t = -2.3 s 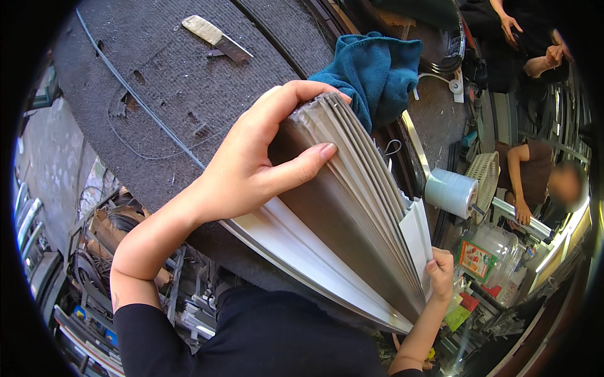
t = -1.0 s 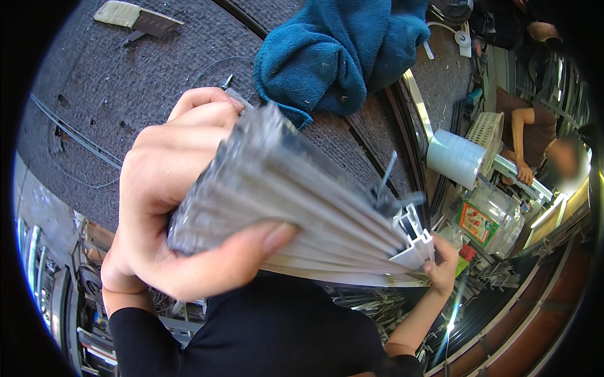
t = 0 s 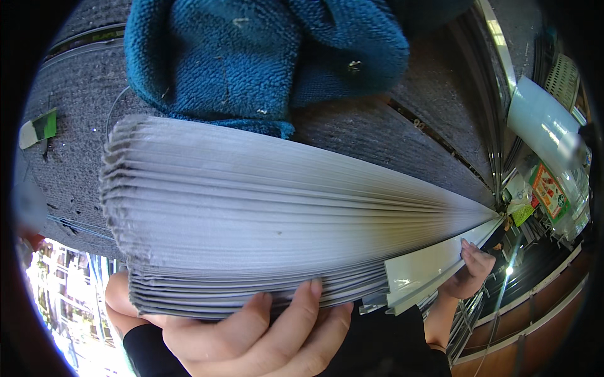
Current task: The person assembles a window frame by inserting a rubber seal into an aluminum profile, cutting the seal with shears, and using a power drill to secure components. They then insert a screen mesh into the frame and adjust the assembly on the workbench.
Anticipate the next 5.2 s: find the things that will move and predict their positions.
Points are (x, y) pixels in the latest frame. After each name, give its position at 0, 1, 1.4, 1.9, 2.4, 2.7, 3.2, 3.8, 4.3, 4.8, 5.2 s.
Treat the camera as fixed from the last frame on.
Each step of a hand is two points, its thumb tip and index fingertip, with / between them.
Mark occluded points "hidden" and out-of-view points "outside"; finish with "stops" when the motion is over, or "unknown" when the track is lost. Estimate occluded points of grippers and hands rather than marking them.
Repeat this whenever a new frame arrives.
pleated gray mesh screen with white rail: (321, 217) (381, 202) (419, 255) (469, 213) (466, 205) (466, 204) (467, 204) (467, 202) (465, 201) (477, 212) (489, 235)
long white aluminum profile: (448, 259) (442, 239) (473, 238) (484, 195) (484, 194) (483, 190) (484, 188) (485, 191) (483, 190) (498, 216) (489, 120)
left hand: (310, 322)/(340, 309) (302, 276)/(307, 257) (258, 256)/(258, 231) (400, 172)/(392, 82) (383, 128)/(359, 59) (383, 106)/(359, 56) (368, 97)/(357, 47) (360, 94)/(353, 46) (348, 88)/(343, 43) (367, 118)/(367, 48) (465, 243)/(488, 227)
right hand: (442, 254)/(460, 251) (415, 253)/(445, 222) (442, 203)/(432, 200) (445, 112)/(429, 102) (450, 110)/(431, 102) (443, 101)/(427, 95) (442, 92)/(429, 97) (441, 96)/(429, 104) (437, 89)/(427, 105) (457, 150)/(458, 144) (435, 274)/(433, 256)

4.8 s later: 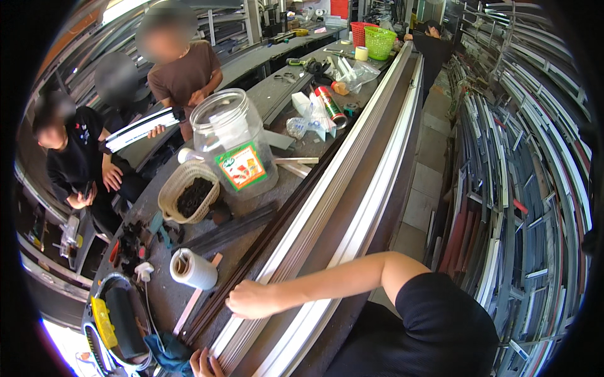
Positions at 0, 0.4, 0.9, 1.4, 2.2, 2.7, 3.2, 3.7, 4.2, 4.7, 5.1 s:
pleated gray mesh screen with white rail: (349, 184) (372, 143) (322, 149) (322, 149) (322, 149) (322, 149) (322, 149) (322, 149) (322, 149) (414, 44) (413, 45)
long white aluminum profile: (330, 170) (317, 136) (317, 136) (317, 136) (317, 136) (317, 136) (317, 136) (317, 136) (406, 38) stops
left hand: (212, 357)/(206, 349) (234, 335)/(223, 327) (519, 116)/(512, 107) (480, 74)/(476, 60) (448, 51)/(446, 51) (437, 55)/(435, 56) (425, 46)/(423, 47) (416, 42)/(415, 42) (407, 37)/(401, 36) (403, 40)/(399, 40) (403, 39)/(399, 40)
right hand: (233, 315)/(241, 303) (356, 283)/(353, 276) (459, 187)/(457, 188) (458, 145)/(459, 151) (450, 95)/(452, 101) (444, 86)/(446, 91) (434, 58)/(433, 61) (424, 42)/(422, 44) (416, 35)/(415, 37) (407, 39)/(407, 41) (407, 39)/(405, 41)

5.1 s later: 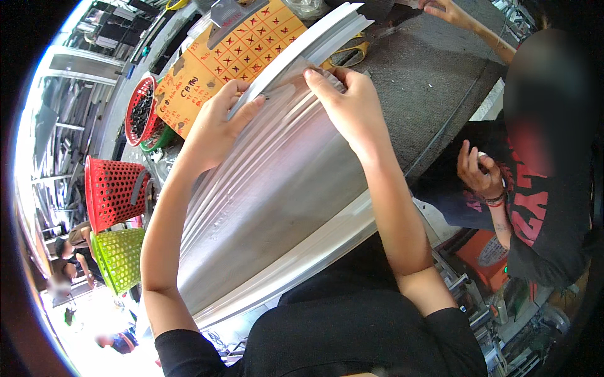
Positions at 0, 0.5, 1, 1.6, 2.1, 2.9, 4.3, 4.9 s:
pleated gray mesh screen with white rail: (255, 212) (250, 208) (258, 214) (266, 206) (260, 203) (246, 219) (254, 214) (266, 214)
long white aluminum profile: (196, 184) (204, 185) (229, 147) (243, 129) (245, 133) (249, 130) (242, 129) (247, 130)
left hand: (257, 99)/(248, 95) (257, 87)/(263, 98) (322, 30)/(323, 41) (338, 21)/(341, 37) (340, 26)/(340, 39) (341, 21)/(335, 32) (335, 24)/(335, 34) (343, 28)/(341, 37)
right hand: (307, 76)/(312, 79) (311, 83)/(314, 91) (307, 88)/(310, 97) (331, 77)/(342, 60) (337, 69)/(348, 56) (321, 103)/(330, 114) (284, 123)/(287, 109) (329, 89)/(324, 71)

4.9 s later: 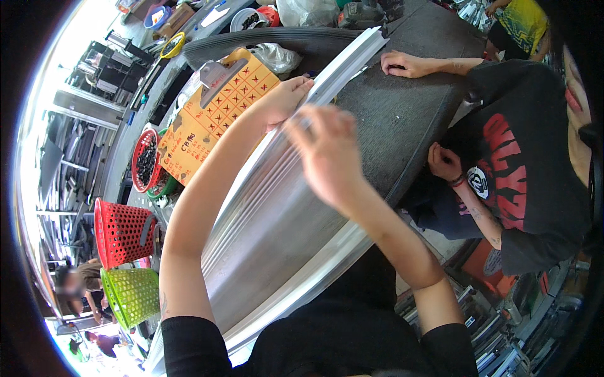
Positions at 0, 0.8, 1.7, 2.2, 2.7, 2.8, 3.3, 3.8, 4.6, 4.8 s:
pleated gray mesh screen with white rail: (255, 250) (255, 250) (249, 252) (250, 256) (256, 253) (253, 255) (257, 251) (256, 284) (205, 334) (203, 331)
long white aluminum profile: (241, 179) (243, 184) (225, 210) (219, 220) (220, 223) (223, 223) (243, 207) (257, 236) (200, 298) (200, 298)
left hand: (311, 79)/(313, 86) (314, 83)/(316, 92) (267, 137)/(272, 145) (258, 153)/(263, 159) (258, 158)/(262, 162) (260, 157)/(264, 161) (288, 136)/(289, 141) (314, 138)/(314, 138) (249, 291)/(236, 279) (256, 288)/(240, 275)
right hand: (301, 140)/(295, 125) (354, 118)/(332, 91) (306, 153)/(312, 164) (308, 155)/(313, 166) (310, 158)/(317, 167) (310, 158)/(317, 167) (312, 144)/(324, 164) (359, 132)/(354, 140) (373, 122)/(375, 124) (326, 295)/(316, 282)

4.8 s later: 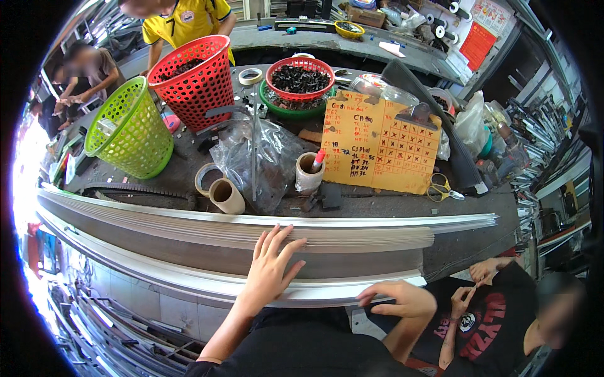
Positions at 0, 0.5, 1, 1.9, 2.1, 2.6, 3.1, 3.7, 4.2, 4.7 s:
pleated gray mesh screen with white rail: (212, 256) (204, 256) (206, 251) (157, 233) (175, 233) (181, 225) (184, 216) (231, 218) stops
long white aluminum profile: (226, 219) (226, 219) (226, 219) (226, 219) (226, 219) (205, 225) (212, 222) (300, 248) (306, 257) (306, 257)
left hand: (301, 263)/(302, 241) (294, 240)/(294, 234) (291, 239)/(290, 234) (270, 254)/(268, 245) (271, 270)/(271, 268) (262, 269)/(264, 272) (263, 276)/(261, 274) (255, 282)/(256, 276) (249, 293)/(236, 291) (272, 338)/(269, 336)
right hand: (374, 307)/(364, 294) (464, 248)/(458, 261) (466, 256)/(461, 263) (455, 237)/(455, 239) (450, 236)/(451, 238) (467, 222)/(462, 213) (472, 216)/(463, 204) (476, 232)/(462, 214) (455, 262)/(456, 262) (369, 332)/(370, 329)

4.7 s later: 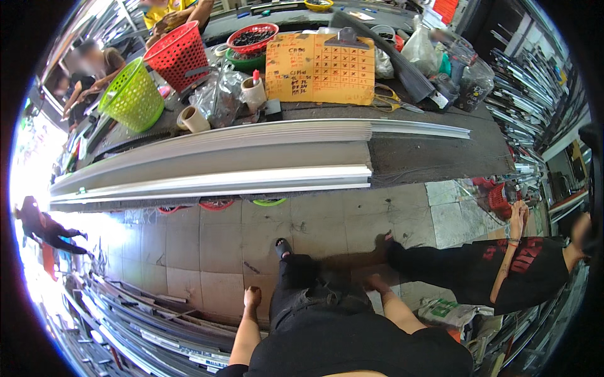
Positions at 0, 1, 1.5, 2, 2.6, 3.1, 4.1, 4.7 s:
long white aluminum profile: (226, 130) (226, 130) (242, 128) (241, 130) (241, 130) (241, 130) hidden hidden
left hand: (260, 289)/(258, 289) (272, 284)/(271, 282) (269, 293)/(267, 293) (269, 289)/(270, 289) (284, 243)/(281, 243) (369, 252)/(363, 249) (464, 216)/(458, 213) (538, 236)/(534, 237)
right hand: (362, 284)/(364, 282) (450, 156)/(438, 148) (440, 138)/(428, 129) (437, 198)/(431, 190) (356, 320)/(353, 319) (413, 304)/(408, 305) (509, 234)/(505, 231) (546, 237)/(543, 238)

